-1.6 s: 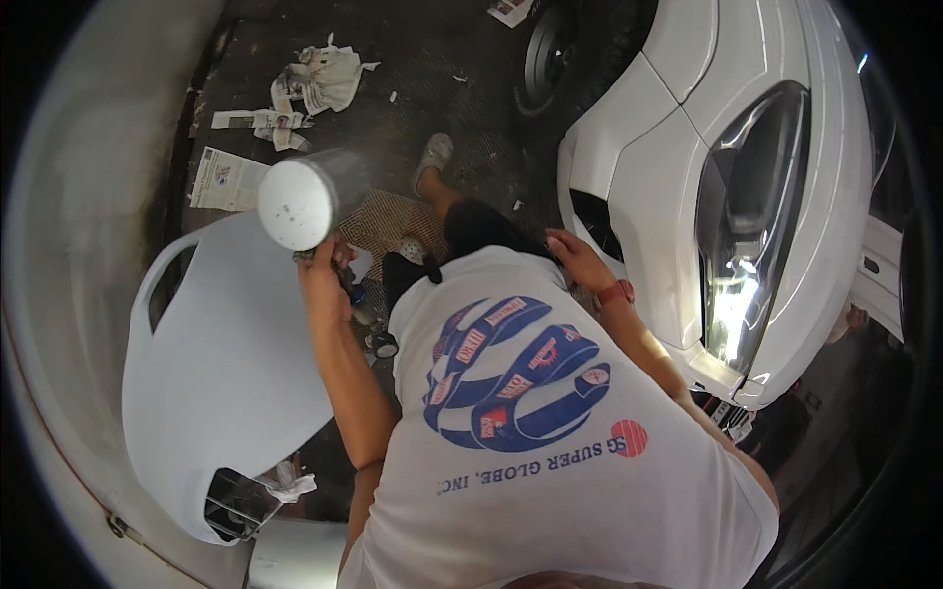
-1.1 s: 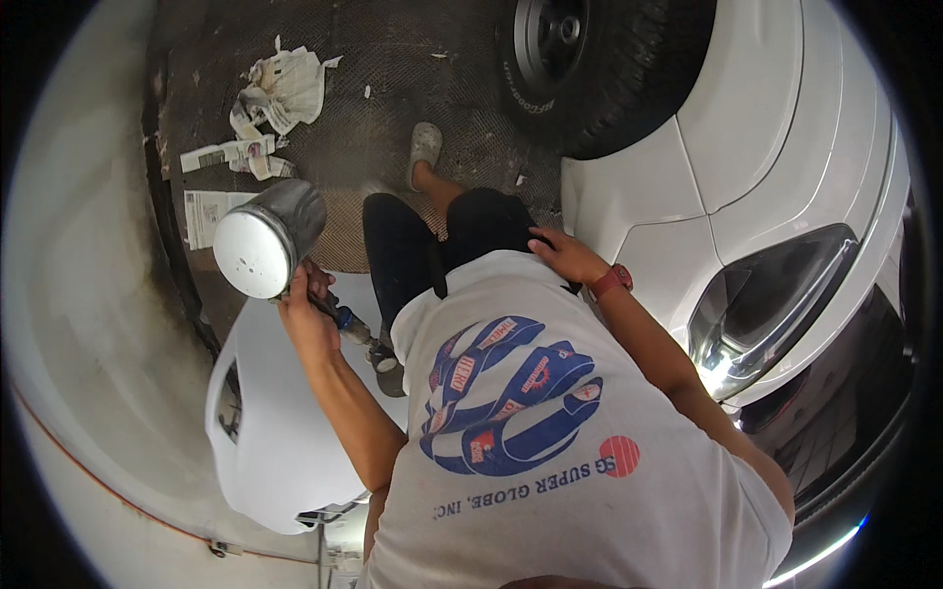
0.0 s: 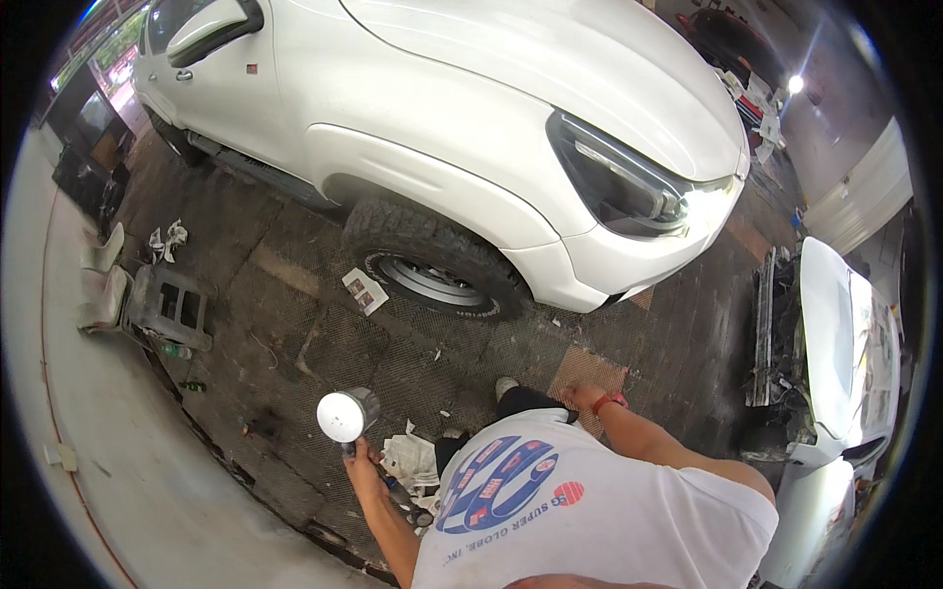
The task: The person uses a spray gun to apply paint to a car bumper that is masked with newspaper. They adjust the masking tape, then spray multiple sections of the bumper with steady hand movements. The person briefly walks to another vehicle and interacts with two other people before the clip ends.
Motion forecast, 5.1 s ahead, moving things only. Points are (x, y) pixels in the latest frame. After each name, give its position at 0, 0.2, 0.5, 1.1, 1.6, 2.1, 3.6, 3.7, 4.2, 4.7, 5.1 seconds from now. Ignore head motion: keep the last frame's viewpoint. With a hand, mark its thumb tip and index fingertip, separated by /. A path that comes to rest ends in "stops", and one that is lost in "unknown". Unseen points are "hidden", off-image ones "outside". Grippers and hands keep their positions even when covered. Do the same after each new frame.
metal spray gun with white-lidded cup: (351, 424) (367, 417) (378, 417) (360, 434) (358, 424) (350, 429) (268, 423) (250, 407) (212, 342) (197, 350) (193, 358)
left hand: (358, 434)/(362, 442) (374, 429)/(376, 433) (385, 428)/(391, 438) (368, 447)/(372, 454) (362, 437)/(367, 447) (354, 439)/(358, 443) (277, 433)/(281, 438) (259, 416)/(263, 423) (215, 352)/(218, 361) (193, 357)/(194, 358) (190, 369)/(189, 371)
right hand: (559, 393)/(568, 395) (559, 383)/(571, 376) (540, 379)/(549, 365) (521, 361)/(536, 325) (526, 367)/(545, 337) (515, 364)/(535, 332) (475, 397)/(481, 396) (441, 376)/(454, 374) (417, 390)/(437, 397) (357, 428)/(388, 433) (388, 369)/(435, 367)

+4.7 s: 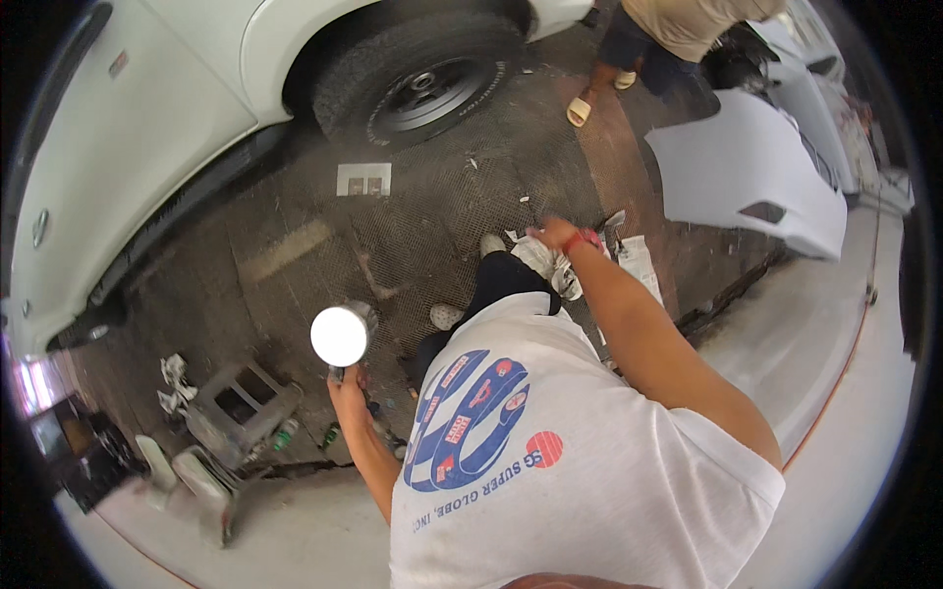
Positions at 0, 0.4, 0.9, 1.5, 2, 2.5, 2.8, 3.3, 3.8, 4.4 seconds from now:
metal spray gun with white-lidded cup: (345, 343) (358, 350) (455, 316) (481, 325) (494, 379) (517, 392) (560, 386) (604, 380) (628, 382) (639, 382)
left hand: (351, 354)/(351, 358) (369, 363)/(368, 370) (459, 335)/(459, 342) (477, 341)/(472, 351) (481, 386)/(475, 392) (503, 403)/(495, 405) (547, 401)/(533, 399) (594, 396)/(570, 393) (615, 400)/(591, 399) (624, 399)/(605, 399)
right hand: (525, 233)/(543, 216) (532, 127)/(557, 97) (549, 162)/(556, 138) (599, 348)/(605, 356) (582, 367)/(591, 361) (592, 368)/(598, 365) (618, 356)/(621, 352) (625, 364)/(627, 362) (639, 341)/(637, 342) (649, 344)/(648, 348)

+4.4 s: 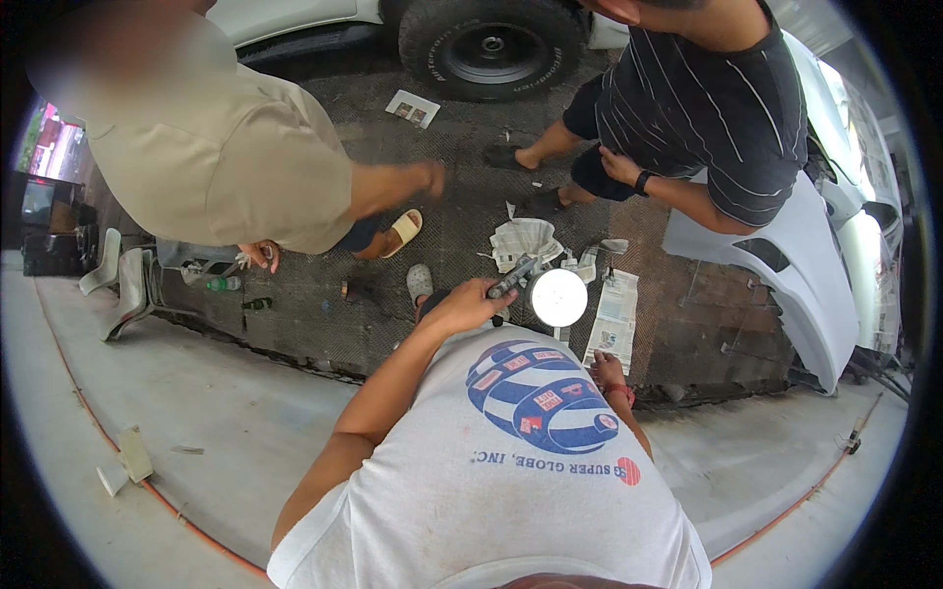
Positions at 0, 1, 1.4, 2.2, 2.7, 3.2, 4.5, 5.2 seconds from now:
metal spray gun with white-lidded cup: (548, 294) (548, 300) (542, 302) (542, 300) (529, 299) stops
right hand: (594, 349)/(592, 357) (585, 348)/(583, 358) (577, 348)/(579, 354) (578, 347)/(581, 355) (569, 346)/(572, 354) stops

